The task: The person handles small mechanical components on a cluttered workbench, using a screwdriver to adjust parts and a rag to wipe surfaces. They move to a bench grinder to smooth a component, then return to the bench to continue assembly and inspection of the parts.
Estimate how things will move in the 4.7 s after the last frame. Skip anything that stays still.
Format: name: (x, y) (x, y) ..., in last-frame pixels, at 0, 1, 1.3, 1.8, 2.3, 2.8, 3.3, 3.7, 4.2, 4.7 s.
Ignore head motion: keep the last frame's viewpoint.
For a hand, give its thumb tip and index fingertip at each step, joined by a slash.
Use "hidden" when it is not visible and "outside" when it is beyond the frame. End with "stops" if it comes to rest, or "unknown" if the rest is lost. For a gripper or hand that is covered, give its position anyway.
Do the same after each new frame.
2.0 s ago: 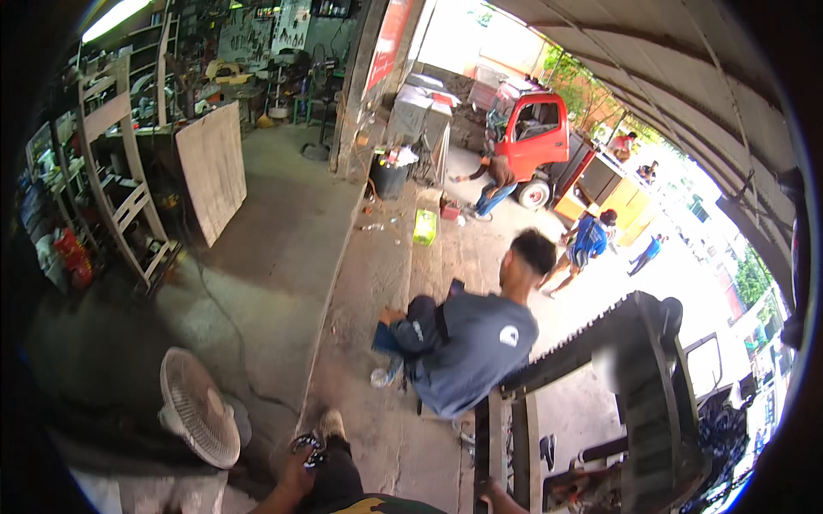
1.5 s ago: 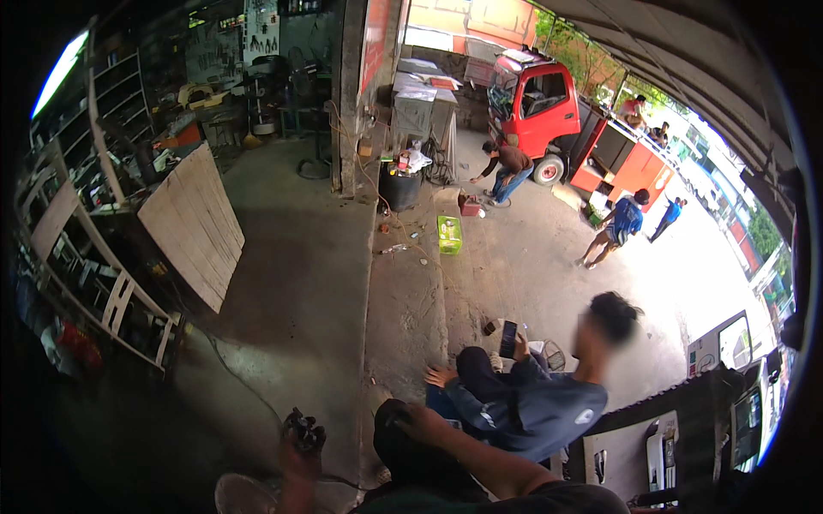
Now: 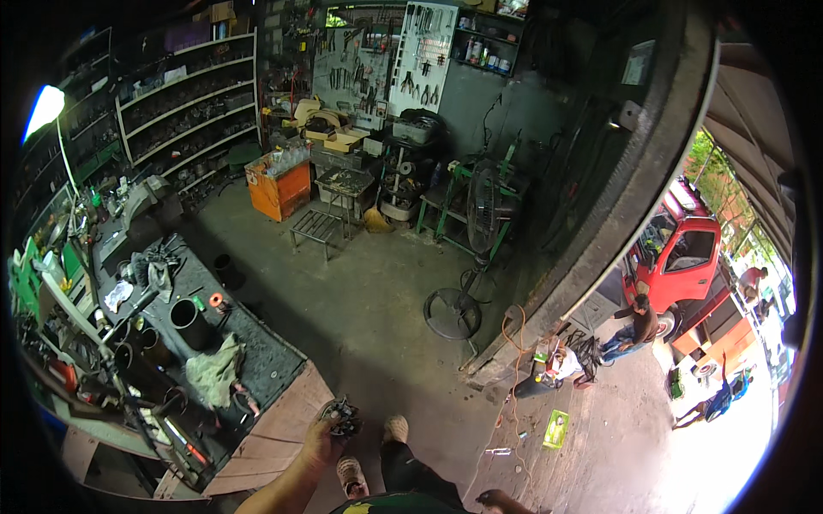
round metal starter brush holder: (341, 418) (323, 229) (301, 191) (248, 159) (196, 172) (159, 180) (161, 178) (152, 188) (137, 179) (132, 168)
stubby dark-handled screwdriver: hidden hidden hidden (128, 188) (128, 188) (128, 188) (128, 188) (128, 188) (127, 189) (129, 150)
left hand: (335, 414)/(343, 404) (308, 221)/(324, 221) (291, 185)/(303, 186) (241, 157)/(247, 157) (188, 173)/(189, 173) (154, 179)/(153, 185) (158, 180)/(155, 186) (151, 190)/(146, 195) (135, 182)/(131, 185) (129, 169)/(125, 172)
right hand: (469, 500)/(473, 500) (412, 334)/(416, 336) (383, 271)/(389, 273) (323, 204)/(327, 204) (262, 183)/(264, 183) (184, 177)/(182, 180) (148, 187)/(145, 193) (139, 192)/(135, 198) (131, 189)/(125, 193) (132, 152)/(126, 155)

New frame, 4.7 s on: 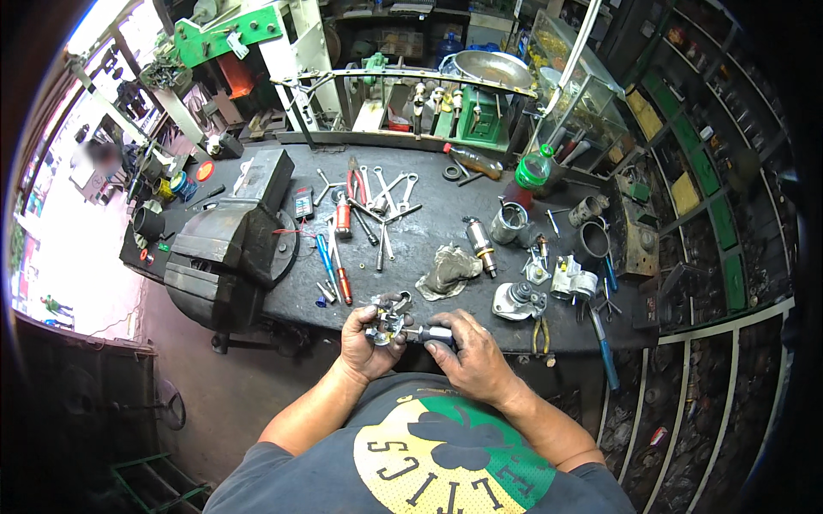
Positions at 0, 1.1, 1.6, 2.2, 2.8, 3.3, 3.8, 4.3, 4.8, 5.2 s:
round metal starter brush holder: (387, 321) (399, 337) (407, 342) (415, 328) (419, 312) (439, 341) (433, 343) stops
stubby dark-handled screwdriver: (433, 334) (432, 339) (438, 340) (446, 336) (425, 339) (434, 378) (430, 378) stops
left hand: (370, 306)/(395, 296) (388, 318)/(410, 311) (409, 327)/(421, 323) (416, 309)/(414, 304) (416, 284)/(422, 280) (445, 322)/(444, 318) (436, 317)/(437, 316) (431, 317)/(433, 318) stops
right hand: (432, 345)/(436, 319) (423, 342)/(434, 326) (443, 337)/(438, 332) (442, 339)/(446, 327) (421, 346)/(419, 341) (466, 368)/(461, 347) (445, 366)/(450, 355) (443, 369)/(437, 351) stops

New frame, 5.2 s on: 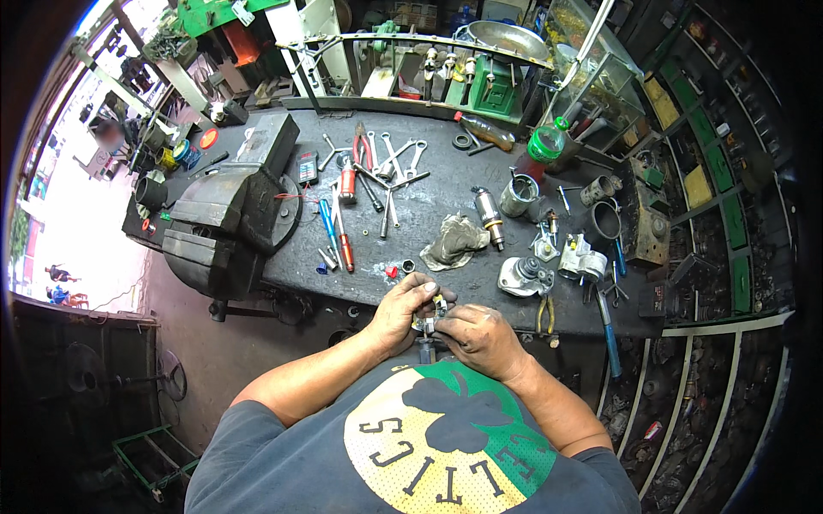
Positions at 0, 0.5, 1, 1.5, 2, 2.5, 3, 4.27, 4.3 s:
round metal starter brush holder: (431, 316) (430, 316) (428, 317) (426, 316) (392, 266) (367, 257) (402, 271) (435, 303) (435, 303)
stubby dark-handled screwdriver: (426, 351) (426, 350) (425, 352) (422, 350) (434, 322) (451, 328) hidden hidden hidden
left hand: (431, 286)/(434, 286) (430, 284)/(435, 286) (435, 285)/(439, 287) (430, 284)/(433, 287) (379, 247)/(385, 249) (339, 232)/(360, 236) (363, 254)/(384, 245) (421, 311)/(429, 277) (420, 310)/(428, 278)
right hand: (444, 338)/(441, 326) (441, 336)/(437, 324) (436, 327)/(436, 309) (432, 327)/(439, 301) (435, 329)/(439, 338) (445, 311)/(441, 312) (419, 287)/(413, 281) (438, 311)/(435, 292) (438, 311)/(435, 296)

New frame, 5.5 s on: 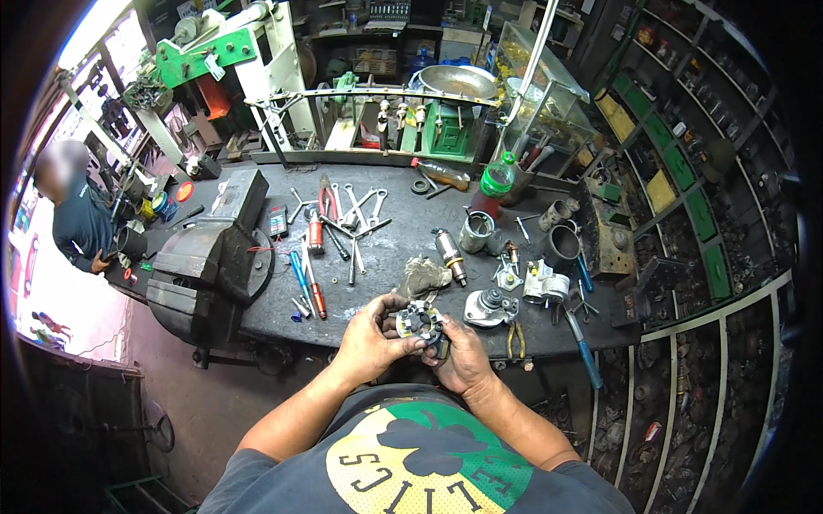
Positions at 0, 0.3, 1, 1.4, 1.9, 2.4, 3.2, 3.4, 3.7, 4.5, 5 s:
round metal starter brush holder: (418, 324) (418, 327) (416, 337) (419, 336) (418, 344) (420, 343) (415, 348) (415, 348) (412, 349) (409, 352) (406, 342)
left hand: (422, 343)/(407, 302) (422, 347)/(412, 309) (404, 345)/(402, 313) (410, 344)/(408, 322) (407, 348)/(404, 327) (413, 349)/(412, 326) (409, 352)/(412, 329) (407, 353)/(410, 331) (407, 351)/(409, 330) (404, 354)/(405, 334) (405, 347)/(403, 327)
right hand: (445, 315)/(431, 320) (443, 316)/(432, 321) (428, 330)/(431, 330) (416, 349)/(426, 335) (409, 356)/(420, 340) (410, 362)/(422, 339) (420, 359)/(417, 359) (419, 357)/(416, 356) (419, 358)/(413, 357) (418, 358)/(410, 359) (422, 352)/(416, 353)

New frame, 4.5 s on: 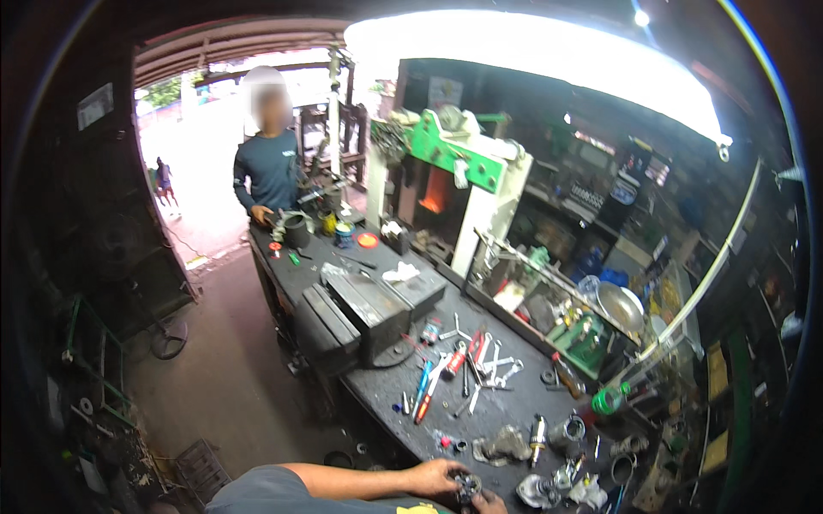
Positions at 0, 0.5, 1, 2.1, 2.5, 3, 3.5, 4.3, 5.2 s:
round metal starter brush holder: (465, 486) (468, 478) (468, 477) (456, 463) (452, 462) (461, 466) (469, 461) (468, 481) (471, 475)
left hand: (461, 484)/(470, 473) (465, 480)/(473, 467) (465, 479)/(471, 465) (454, 466)/(456, 453) (452, 467)/(452, 454) (459, 469)/(459, 457) (468, 471)/(467, 458) (460, 479)/(471, 466) (465, 477)/(478, 462)
right hand: (472, 494)/(463, 491) (477, 491)/(470, 490) (477, 489)/(470, 487) (572, 475)/(565, 485) (571, 470)/(567, 481) (558, 501)/(577, 466) (514, 486)/(516, 474) (476, 490)/(467, 491) (476, 485)/(468, 483)

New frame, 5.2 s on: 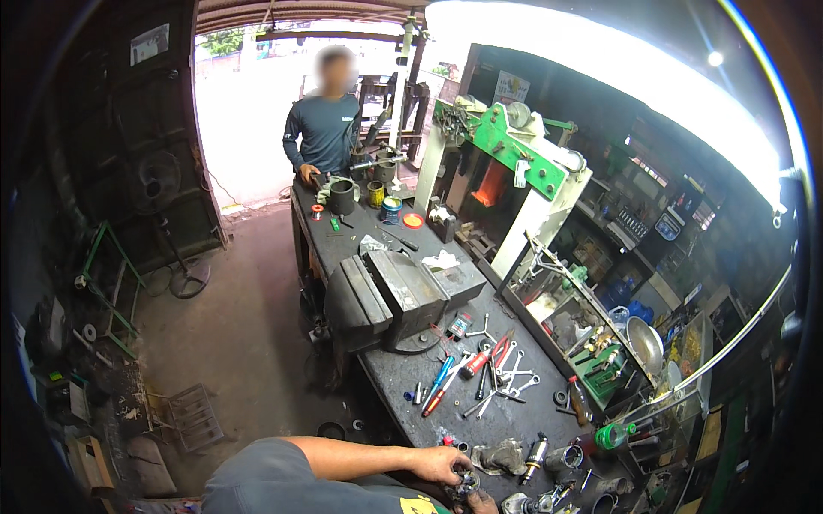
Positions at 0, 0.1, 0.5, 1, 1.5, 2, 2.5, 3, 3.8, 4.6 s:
round metal starter brush holder: (465, 481) (468, 478) (449, 475) (463, 489) (473, 476) (478, 487) stops
left hand: (459, 481)/(475, 469) (460, 479)/(476, 469) (446, 474)/(460, 466) (457, 486)/(465, 473) (466, 482)/(481, 471) (469, 489)/(490, 479) (462, 491)/(480, 483) (464, 486)/(480, 477) (458, 501)/(478, 483) (475, 483)/(482, 479)
right hand: (468, 491)/(461, 488) (469, 490)/(461, 487) (456, 483)/(451, 484) (503, 511)/(499, 507) (477, 493)/(470, 485) (478, 505)/(472, 499) (473, 502)/(465, 500) (480, 504)/(466, 499) (478, 501)/(481, 496) (485, 490)/(477, 485)

